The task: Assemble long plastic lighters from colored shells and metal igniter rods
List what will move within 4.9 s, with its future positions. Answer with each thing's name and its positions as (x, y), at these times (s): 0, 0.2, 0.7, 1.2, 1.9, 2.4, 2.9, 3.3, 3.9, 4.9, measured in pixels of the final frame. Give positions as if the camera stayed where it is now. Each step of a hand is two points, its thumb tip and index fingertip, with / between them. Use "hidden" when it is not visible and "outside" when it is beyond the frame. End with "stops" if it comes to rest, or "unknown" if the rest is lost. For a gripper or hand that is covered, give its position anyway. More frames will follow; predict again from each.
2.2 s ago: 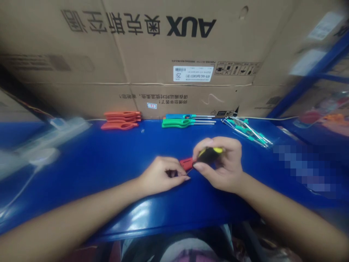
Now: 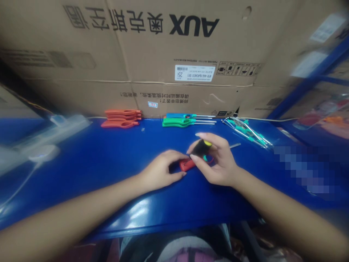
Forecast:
black and yellow screwdriver: (200, 148) (199, 147) (190, 134) (197, 137) (196, 140) (193, 141) (197, 141) (196, 151) (195, 145) (197, 149)
right hand: (194, 161)/(199, 135) (194, 159)/(196, 132) (187, 142)/(181, 125) (202, 131)/(188, 121) (197, 139)/(189, 125) (200, 141)/(187, 123) (196, 141)/(191, 129) (193, 156)/(184, 142) (200, 146)/(186, 130) (194, 152)/(185, 141)

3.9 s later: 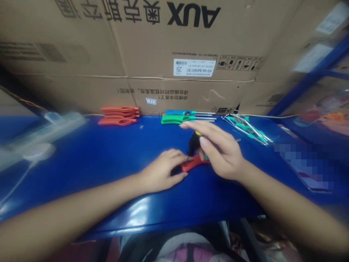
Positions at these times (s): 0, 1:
right hand: (200, 144)/(185, 127) (194, 150)/(184, 139)

